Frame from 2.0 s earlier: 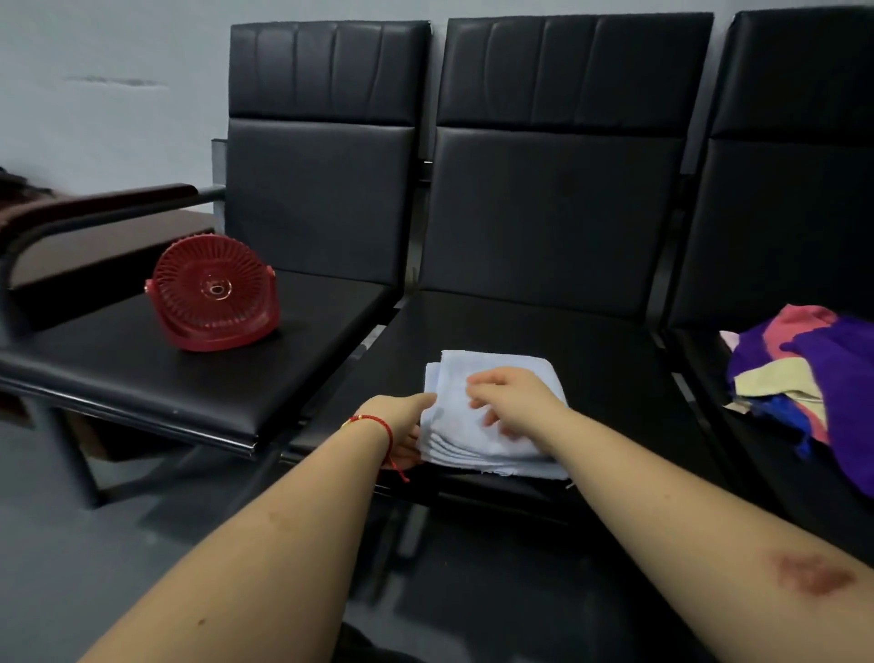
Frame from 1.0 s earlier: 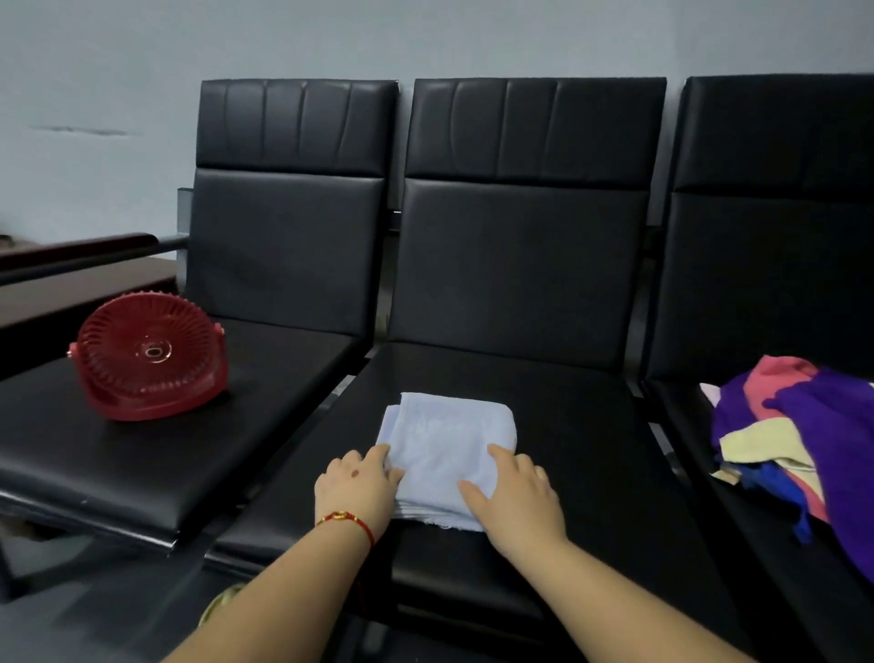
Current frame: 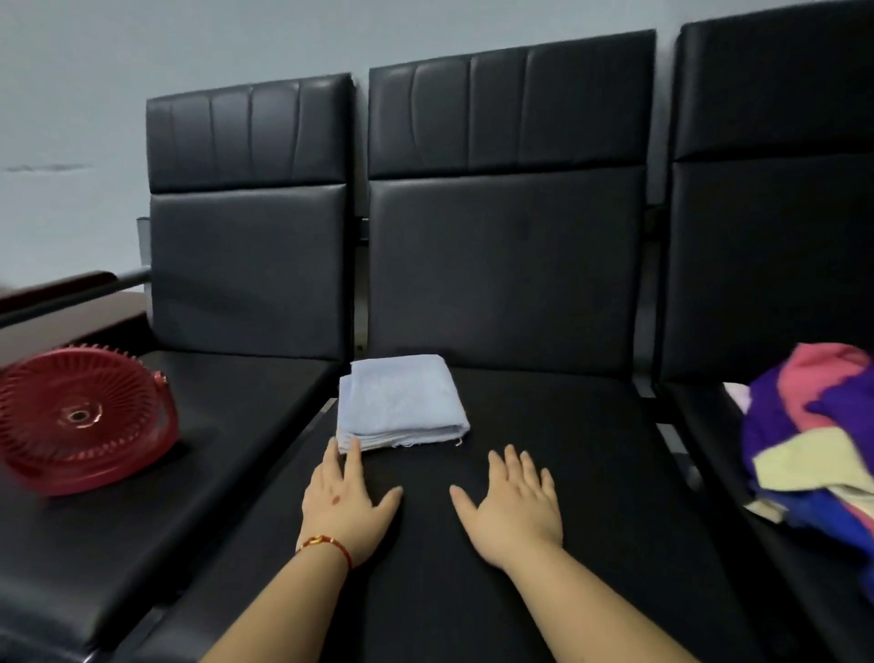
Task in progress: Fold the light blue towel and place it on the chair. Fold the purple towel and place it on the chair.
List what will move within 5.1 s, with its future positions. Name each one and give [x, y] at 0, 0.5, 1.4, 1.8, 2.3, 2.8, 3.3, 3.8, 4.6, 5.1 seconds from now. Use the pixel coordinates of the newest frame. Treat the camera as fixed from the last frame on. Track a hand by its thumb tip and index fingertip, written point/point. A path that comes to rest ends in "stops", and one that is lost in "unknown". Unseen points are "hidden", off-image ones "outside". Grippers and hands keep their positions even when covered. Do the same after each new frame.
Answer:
purple towel: [854, 407] [854, 407] outside [834, 485] [620, 529] [584, 613] outside outside [536, 662] [527, 617]
left hand: [398, 478]/[351, 430] [759, 633]/[719, 557] outside [739, 503]/[745, 525] [521, 547]/[498, 578] [459, 530]/[468, 538] outside [324, 571]/[326, 574] [327, 560]/[356, 589] [342, 502]/[371, 483]
right hand: [456, 477]/[495, 439] outside/[735, 600] outside [865, 574]/[835, 529] [706, 576]/[733, 595] outside outside outside [813, 623]/[766, 595] [747, 534]/[712, 520]

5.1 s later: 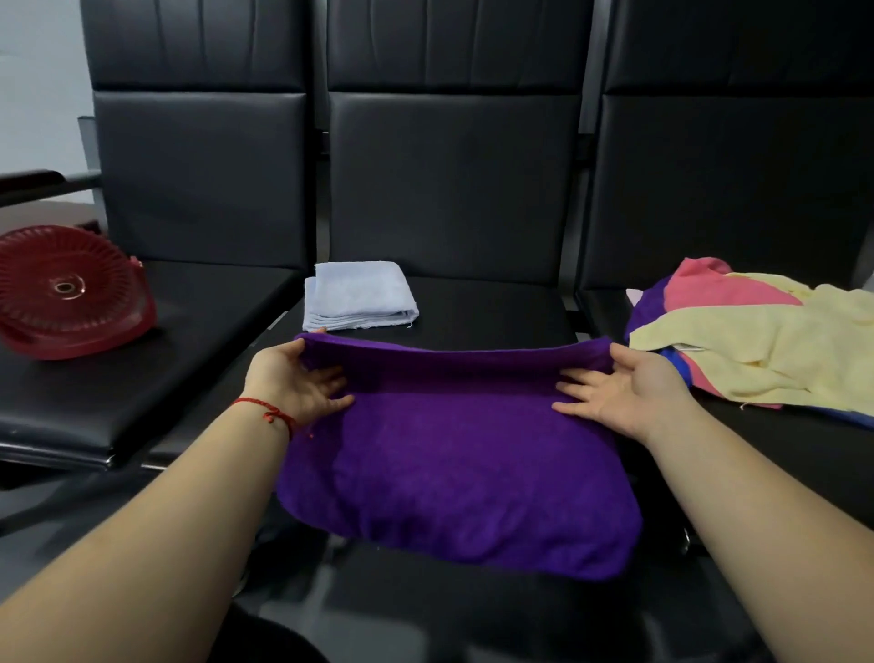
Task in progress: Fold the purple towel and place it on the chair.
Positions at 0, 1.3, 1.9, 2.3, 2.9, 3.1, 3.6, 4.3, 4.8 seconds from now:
purple towel: [457, 454] [457, 415] [463, 418] [459, 418] [469, 418] [458, 418] [449, 421] [449, 421] [439, 425]
left hand: [313, 344]/[335, 329] [317, 415]/[325, 389] [317, 427]/[316, 395] [449, 409]/[437, 374] [363, 384]/[329, 370] [327, 403]/[297, 393] [310, 433]/[295, 435] [314, 429]/[299, 437] [301, 405]/[277, 386]
right hand: [597, 355]/[583, 359] [613, 424]/[581, 389] [614, 421]/[593, 410] [477, 408]/[463, 389] [560, 394]/[591, 376] [579, 408]/[604, 420] [581, 377]/[580, 374] [589, 417]/[597, 426] [582, 405]/[595, 413]

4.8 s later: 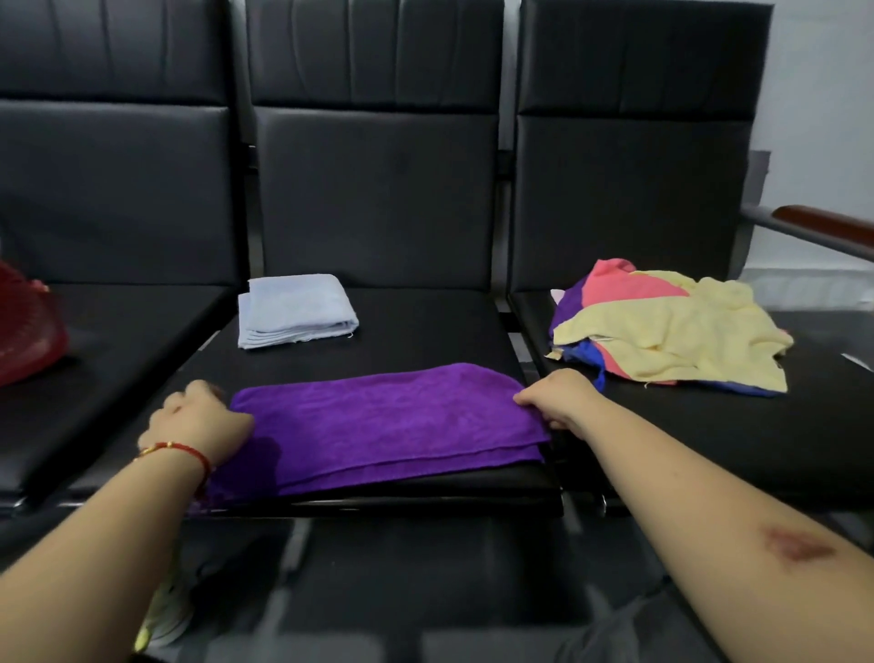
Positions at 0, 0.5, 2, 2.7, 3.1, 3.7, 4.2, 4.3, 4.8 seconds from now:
purple towel: [382, 429] [359, 434] [382, 429] [368, 423] [357, 411] [337, 427] [342, 411] [341, 402] [318, 323]
left hand: [240, 423]/[213, 406] [473, 423]/[459, 387] [251, 451]/[211, 449] [242, 429]/[227, 441] [234, 411]/[225, 434] [235, 435]/[230, 415] [274, 428]/[272, 384] [274, 416]/[267, 370] [272, 319]/[256, 282]
right hand: [513, 398]/[526, 404] [485, 378]/[497, 382] [509, 419]/[522, 417] [382, 338]/[390, 342] [220, 436]/[236, 446] [351, 430]/[374, 431] [369, 403]/[351, 361] [367, 390]/[348, 348] [342, 297]/[329, 263]

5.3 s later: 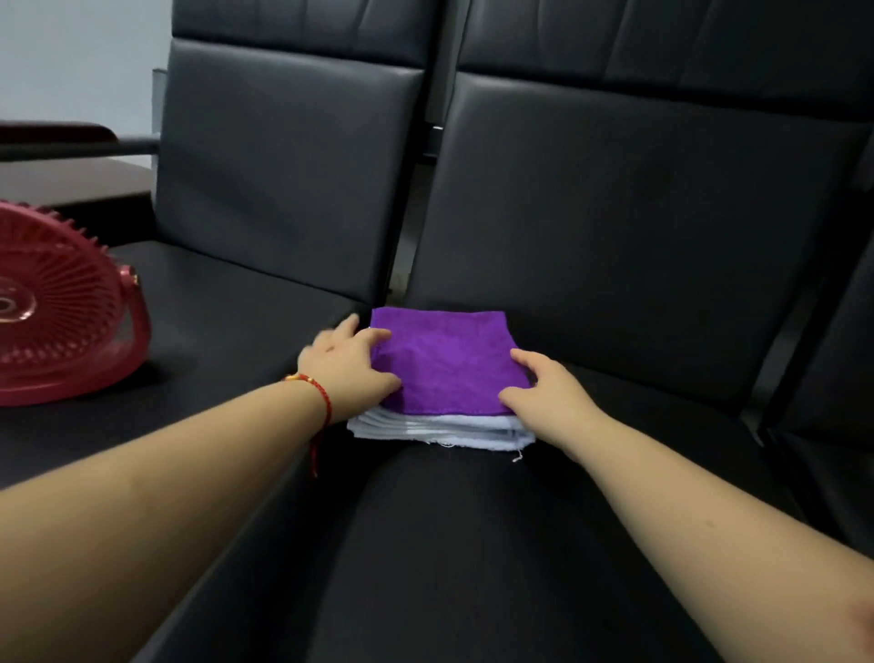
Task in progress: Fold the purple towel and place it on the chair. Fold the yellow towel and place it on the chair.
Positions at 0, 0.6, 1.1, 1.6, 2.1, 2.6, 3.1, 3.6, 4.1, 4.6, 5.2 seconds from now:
purple towel: [444, 361] [442, 340] stops
left hand: [397, 378]/[390, 327] outside outside outside outside outside outside outside unknown
right hand: [509, 391]/[511, 344] outside outside outside unknown

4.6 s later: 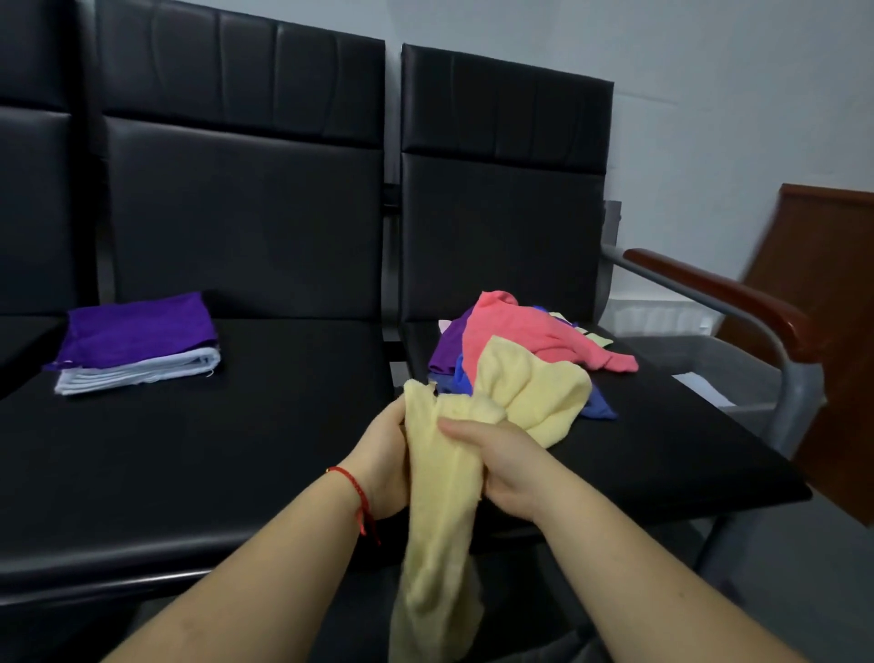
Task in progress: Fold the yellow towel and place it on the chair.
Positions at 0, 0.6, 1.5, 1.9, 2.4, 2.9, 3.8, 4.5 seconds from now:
yellow towel: [453, 465] [406, 445] [249, 562] outside [143, 640] outside [216, 535] [247, 448]
left hand: [425, 385]/[466, 416] [312, 365]/[338, 373] outside outside outside outside [143, 451]/[90, 404] [184, 373]/[154, 354]
right hand: [434, 424]/[430, 418] [454, 370]/[453, 379] [439, 412]/[437, 377] [371, 614]/[379, 497] [426, 421]/[417, 436] [406, 448]/[418, 482] [302, 428]/[351, 393] [304, 356]/[343, 318]

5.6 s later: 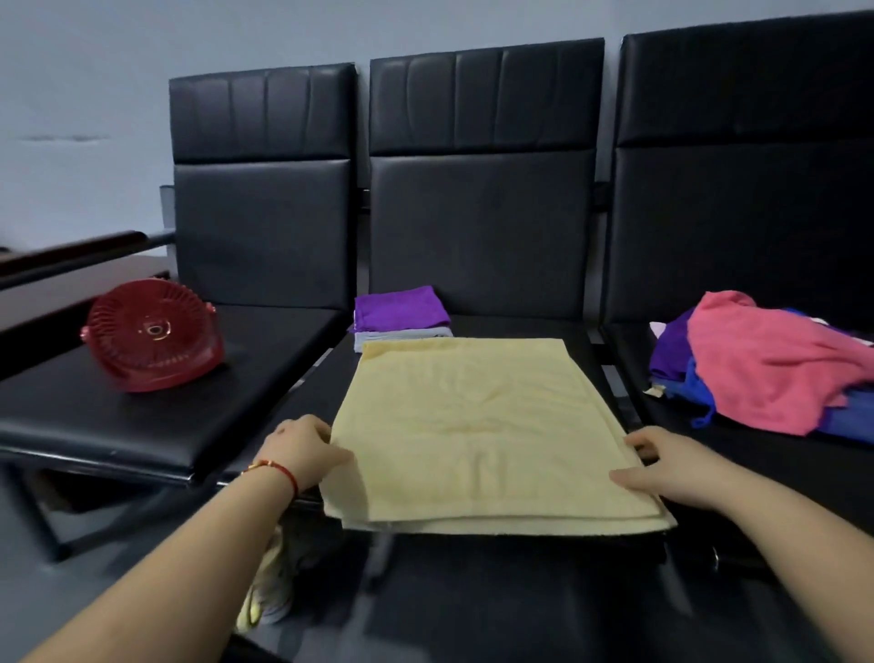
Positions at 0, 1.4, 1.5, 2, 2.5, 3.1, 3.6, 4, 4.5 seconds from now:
yellow towel: [478, 435] [480, 441] [479, 440] [482, 444] [479, 405] [506, 542] [502, 493] [497, 443] [493, 458]
left hand: [351, 456]/[329, 454] [345, 514]/[349, 525] [352, 522]/[350, 539] [347, 518]/[354, 539] [295, 381]/[296, 371] [328, 387]/[346, 376] [367, 372]/[375, 353] [373, 322]/[370, 311] [378, 333]/[373, 327]
right hand: [607, 483]/[622, 448] [647, 495]/[659, 504] [652, 497]/[656, 505] [649, 485]/[656, 505] [675, 346]/[668, 343] [694, 365]/[688, 350] [640, 401]/[630, 375] [616, 345]/[619, 319] [592, 344]/[586, 324]

